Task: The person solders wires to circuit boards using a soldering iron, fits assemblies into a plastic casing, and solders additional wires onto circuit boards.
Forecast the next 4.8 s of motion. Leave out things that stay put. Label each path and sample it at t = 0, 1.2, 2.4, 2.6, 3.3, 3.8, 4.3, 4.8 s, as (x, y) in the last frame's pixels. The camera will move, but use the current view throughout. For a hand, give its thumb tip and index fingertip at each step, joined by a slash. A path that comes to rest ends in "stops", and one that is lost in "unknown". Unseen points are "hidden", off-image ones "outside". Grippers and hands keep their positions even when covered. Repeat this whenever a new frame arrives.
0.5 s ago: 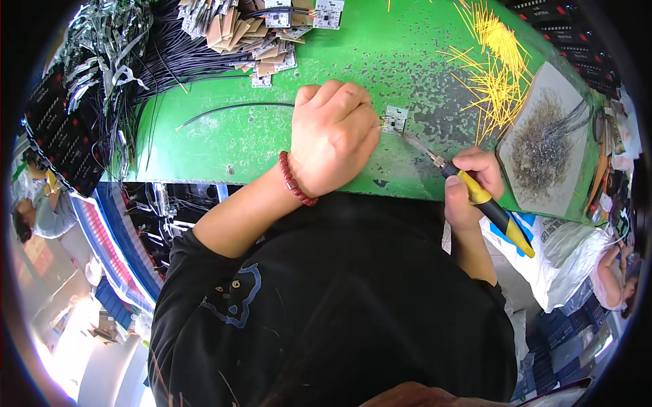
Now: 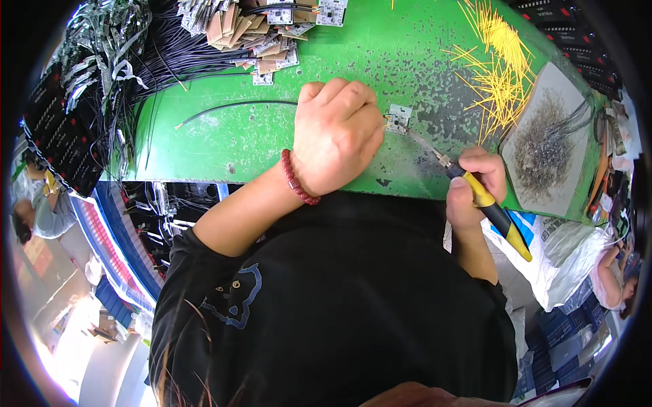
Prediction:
yellow and black soldering iron: (479, 193) (523, 205) (488, 195) (484, 192) (477, 192) (473, 194) (451, 159) (465, 153)
short yellow wire: hidden hidden (391, 129) (391, 128) (392, 128) (392, 129) (383, 131) (372, 132)
left hand: (374, 124)/(372, 125) (459, 29)/(452, 24) (381, 127)/(383, 127) (380, 125)/(381, 125) (380, 128)/(378, 129) (380, 128)/(380, 129) (373, 128)/(374, 127) (193, 58)/(185, 61)
right hand: (448, 178)/(461, 163) (513, 187)/(522, 179) (471, 186)/(480, 172) (462, 178)/(471, 166) (451, 178)/(463, 163) (443, 178)/(456, 165) (420, 133)/(422, 110) (442, 132)/(445, 108)

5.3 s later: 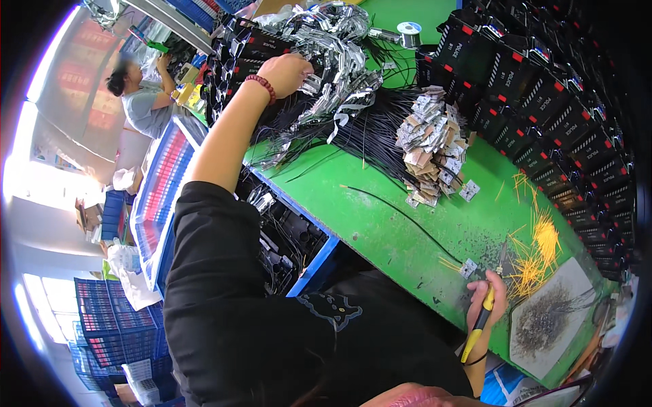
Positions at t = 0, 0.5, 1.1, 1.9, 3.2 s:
yellow and black soldering iron: (488, 301) (507, 311) (546, 339) (505, 302) (496, 310)
bunch of silver strips with black wires: (316, 81) (386, 32) (567, 241) (406, 210) (384, 198)
left hand: (301, 75)/(308, 72) (369, 28)/(388, 20) (550, 227)/(554, 223) (398, 191)/(394, 183) (458, 268)/(463, 265)
right hand: (482, 283)/(487, 272) (504, 285)/(511, 276) (532, 303)/(561, 295) (506, 282)/(509, 273) (480, 287)/(500, 277)

